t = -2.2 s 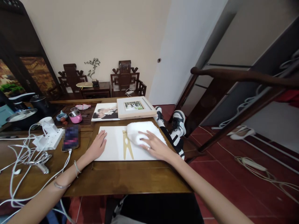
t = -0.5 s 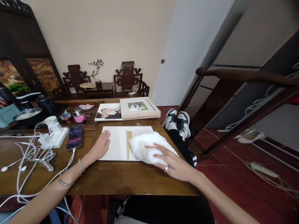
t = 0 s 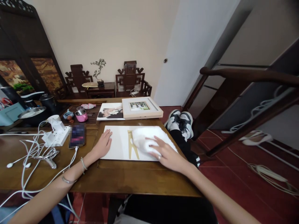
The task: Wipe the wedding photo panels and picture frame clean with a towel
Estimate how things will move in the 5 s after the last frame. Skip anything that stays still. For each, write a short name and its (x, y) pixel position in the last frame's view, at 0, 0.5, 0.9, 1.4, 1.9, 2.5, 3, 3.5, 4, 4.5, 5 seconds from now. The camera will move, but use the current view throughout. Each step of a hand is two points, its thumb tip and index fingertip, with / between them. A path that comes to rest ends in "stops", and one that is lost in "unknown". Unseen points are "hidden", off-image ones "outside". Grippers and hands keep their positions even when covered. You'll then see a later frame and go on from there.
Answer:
white folded towel: (149, 141) (146, 128) (134, 149) (131, 132) (128, 130) (125, 133) (126, 126) (156, 152) (147, 127) (155, 149) (149, 133)
right hand: (150, 152)/(146, 149) (142, 134)/(141, 130) (133, 169)/(131, 169) (126, 144)/(121, 141) (122, 139)/(119, 136) (122, 140)/(119, 138) (121, 123)/(121, 126) (162, 165)/(157, 159) (146, 131)/(144, 129) (160, 160)/(155, 153) (150, 140)/(147, 135)

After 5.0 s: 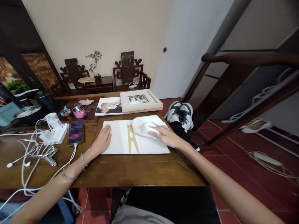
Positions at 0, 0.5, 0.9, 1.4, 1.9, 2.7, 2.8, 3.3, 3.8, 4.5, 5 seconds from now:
white folded towel: (148, 126) (150, 133) (141, 136) (136, 126) (130, 148) (127, 138) (129, 125) (122, 137) (117, 121) (132, 122) (145, 122)
right hand: (149, 133)/(146, 129) (150, 139)/(146, 133) (134, 147)/(130, 145) (131, 136)/(128, 134) (130, 166)/(123, 165) (125, 151)/(120, 150) (121, 136)/(119, 133) (121, 144)/(117, 143) (109, 120)/(109, 120) unknown

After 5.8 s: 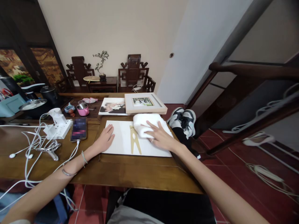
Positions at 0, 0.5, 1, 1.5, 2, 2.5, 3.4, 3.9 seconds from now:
white folded towel: (149, 126) (153, 135) (153, 135) (146, 126) (142, 152) (132, 125) (129, 130) (132, 128)
right hand: (152, 139)/(144, 136) (161, 151)/(150, 147) (159, 149)/(149, 145) (141, 137)/(135, 132) (143, 171)/(135, 168) (125, 136)/(122, 131) (122, 144)/(119, 139) (125, 140)/(122, 135)

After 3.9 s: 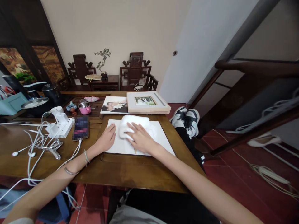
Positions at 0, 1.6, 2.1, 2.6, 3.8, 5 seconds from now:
white folded towel: (135, 127) (160, 134) (153, 125) hidden (145, 129) (134, 126)
right hand: (127, 139)/(124, 135) (160, 134)/(156, 134) (154, 123)/(152, 129) unknown

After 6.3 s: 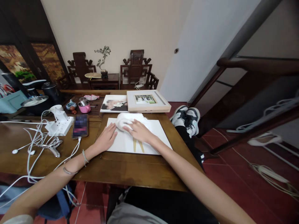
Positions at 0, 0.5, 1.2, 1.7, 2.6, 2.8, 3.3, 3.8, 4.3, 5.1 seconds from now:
white folded towel: (130, 123) (142, 120) (151, 123) (161, 143) (158, 149) (152, 136) (142, 135) (138, 122) (135, 149) (134, 149)
right hand: (123, 127)/(121, 126) (134, 118)/(134, 120) (151, 121)/(152, 129) (166, 150)/(165, 153) (160, 157)/(158, 160) (154, 139)/(157, 148) (140, 139)/(136, 140) (133, 120)/(131, 125) (139, 161)/(131, 159) (127, 167)/(124, 167)

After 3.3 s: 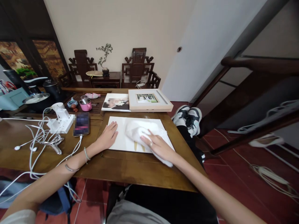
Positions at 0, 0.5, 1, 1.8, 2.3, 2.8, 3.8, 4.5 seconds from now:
white folded towel: (144, 134) (139, 121) (137, 148) (135, 148) (126, 130) (136, 124) (164, 146) (158, 134)
left hand: (117, 132)/(119, 125) (117, 132)/(119, 125) (117, 132)/(119, 125) (116, 132)/(118, 125) (111, 123)/(113, 119) (117, 131)/(119, 126) (117, 132)/(120, 126) unknown
right hand: (141, 138)/(137, 139) (135, 118)/(132, 124) (140, 160)/(132, 157) (129, 165)/(126, 165) (116, 142)/(115, 140) (132, 123)/(132, 129) (170, 149)/(174, 158) (161, 133)/(161, 141)

